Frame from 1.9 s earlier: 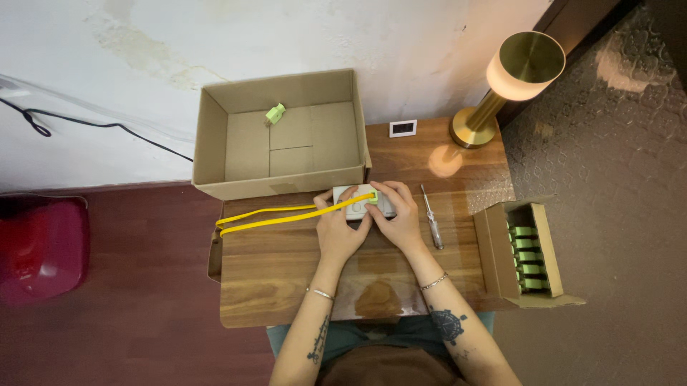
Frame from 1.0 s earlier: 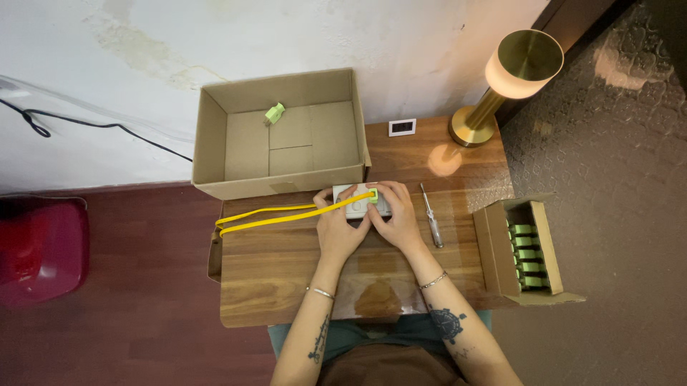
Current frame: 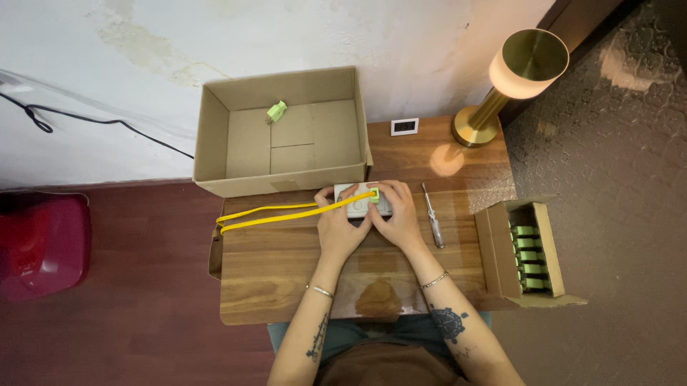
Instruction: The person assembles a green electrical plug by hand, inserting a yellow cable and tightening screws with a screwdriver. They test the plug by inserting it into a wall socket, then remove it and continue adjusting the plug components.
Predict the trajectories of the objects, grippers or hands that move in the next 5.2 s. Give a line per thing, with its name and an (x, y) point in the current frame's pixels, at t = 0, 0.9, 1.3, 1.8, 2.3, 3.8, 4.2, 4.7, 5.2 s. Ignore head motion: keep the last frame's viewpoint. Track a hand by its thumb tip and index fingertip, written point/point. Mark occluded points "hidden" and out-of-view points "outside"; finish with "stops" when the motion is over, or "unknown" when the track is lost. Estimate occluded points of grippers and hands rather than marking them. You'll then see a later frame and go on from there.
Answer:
green plug body: (374, 195) (374, 195) (374, 195) (373, 195) (374, 195) (375, 198) (382, 199) (391, 238) (390, 237)
yellow cable: (281, 218) (280, 218) (281, 218) (282, 218) (281, 219) (281, 222) (284, 222) (286, 241) (287, 240)
left hand: (374, 212)/(358, 185) (375, 213)/(359, 185) (374, 213)/(359, 184) (373, 213)/(359, 185) (377, 212)/(359, 185) (374, 214)/(357, 187) (372, 225)/(360, 215) outside outside
right hand: (371, 205)/(368, 187) (370, 205)/(370, 188) (370, 205)/(369, 188) (370, 206)/(369, 187) (371, 202)/(372, 188) (373, 202)/(371, 187) (379, 205)/(377, 189) (394, 243)/(390, 234) (392, 241)/(389, 231)

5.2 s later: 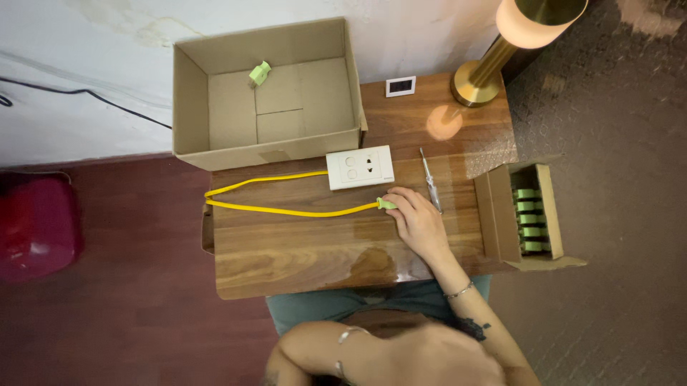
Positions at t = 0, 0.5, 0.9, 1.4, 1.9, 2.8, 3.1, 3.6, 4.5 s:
clear-handled screwdriver: (429, 180) (429, 180) (429, 180) (430, 181) (427, 190) (408, 185) (404, 184) stops
left hand: (481, 363)/(480, 361) (386, 211)/(386, 194) stops
right hand: (389, 208)/(385, 197) (389, 210)/(390, 192) (427, 200)/(424, 190) (429, 195)/(441, 195) (425, 190)/(432, 188) (401, 183)/(408, 173) (395, 182)/(404, 179) (395, 189)/(396, 184) (398, 191)/(391, 185)

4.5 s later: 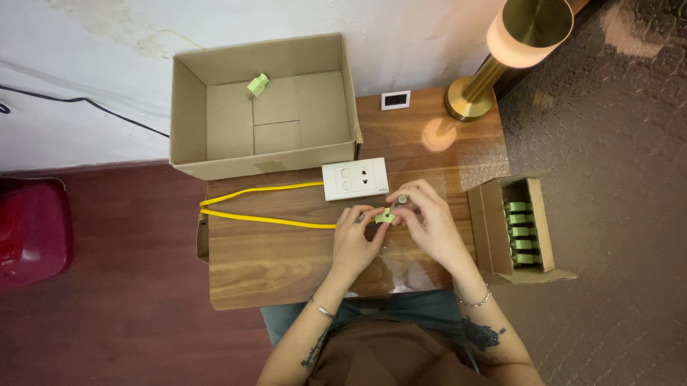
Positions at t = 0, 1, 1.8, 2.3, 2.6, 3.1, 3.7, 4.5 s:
right hand: (395, 207)/(388, 201) (394, 206)/(384, 201) (397, 207)/(383, 192) (383, 216)/(388, 209) (398, 206)/(385, 194) (387, 214)/(390, 204) (389, 213)/(385, 187) (389, 213)/(384, 190)

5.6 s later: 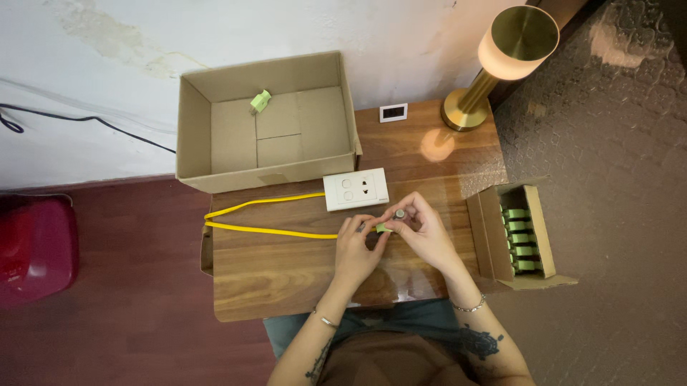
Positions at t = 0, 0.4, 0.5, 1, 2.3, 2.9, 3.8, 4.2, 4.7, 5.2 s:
clear-handled screwdriver: (396, 217) (393, 212) (393, 212) (396, 214) (397, 212) (394, 212) (396, 210) (400, 218) (393, 214) (411, 214)
right hand: (384, 222)/(392, 210) (396, 215)/(384, 208) (392, 218)/(384, 205) (391, 218)/(390, 211) (388, 223)/(388, 200) (396, 216)/(384, 204) (399, 214)/(387, 192) (385, 224)/(390, 209) (393, 217)/(386, 203) (407, 216)/(406, 203)

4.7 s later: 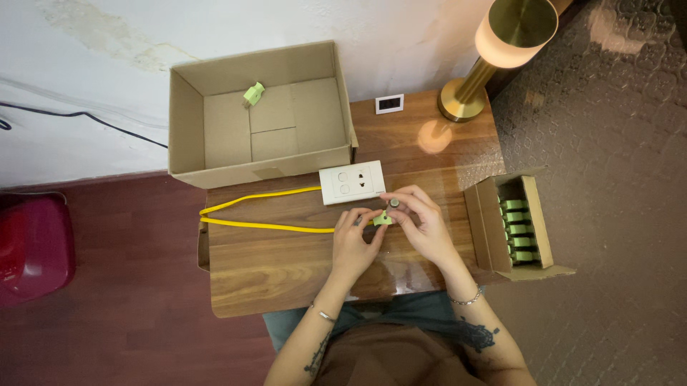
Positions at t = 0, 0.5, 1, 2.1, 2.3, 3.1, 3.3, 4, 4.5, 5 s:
green plug cover: hidden hidden hidden hidden hidden (386, 229) (387, 228) (393, 210) stops
clear-handled screwdriver: (391, 207) (409, 206) (424, 184) stops
metal plug pin: hidden hidden (400, 218) (401, 225) (401, 226) (401, 232) stops
left hand: (385, 227)/(381, 213) (385, 227)/(381, 213) (384, 228)/(382, 212) (383, 236)/(383, 218) (382, 242)/(382, 224) (366, 237)/(371, 231) stops
right hand: (390, 210)/(383, 196) (404, 209)/(403, 195) (428, 197)/(433, 195) (412, 213)/(409, 205) (397, 228)/(396, 217) (388, 239)/(388, 223) (388, 238)/(389, 222) (403, 217)/(398, 208) (403, 217)/(397, 214) (401, 218)/(393, 213)

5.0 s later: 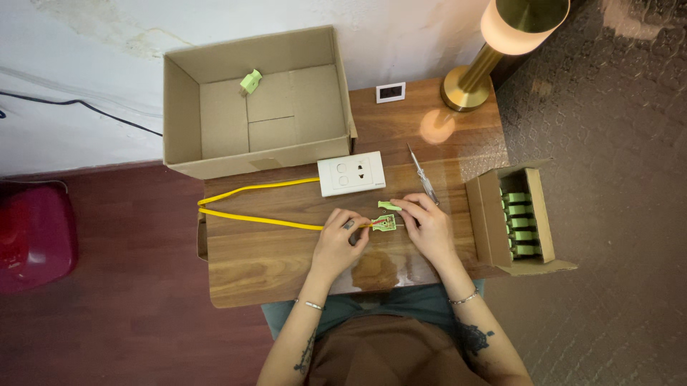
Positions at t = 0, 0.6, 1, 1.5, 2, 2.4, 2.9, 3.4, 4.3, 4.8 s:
right hand: (401, 210)/(393, 205) (401, 208)/(395, 202) (403, 208)/(397, 204) (405, 218)/(399, 218) (408, 216)/(406, 215) (412, 212)/(411, 210) (405, 224)/(404, 219) (403, 229)/(402, 226) (405, 221)/(407, 214) (393, 232)/(393, 218)

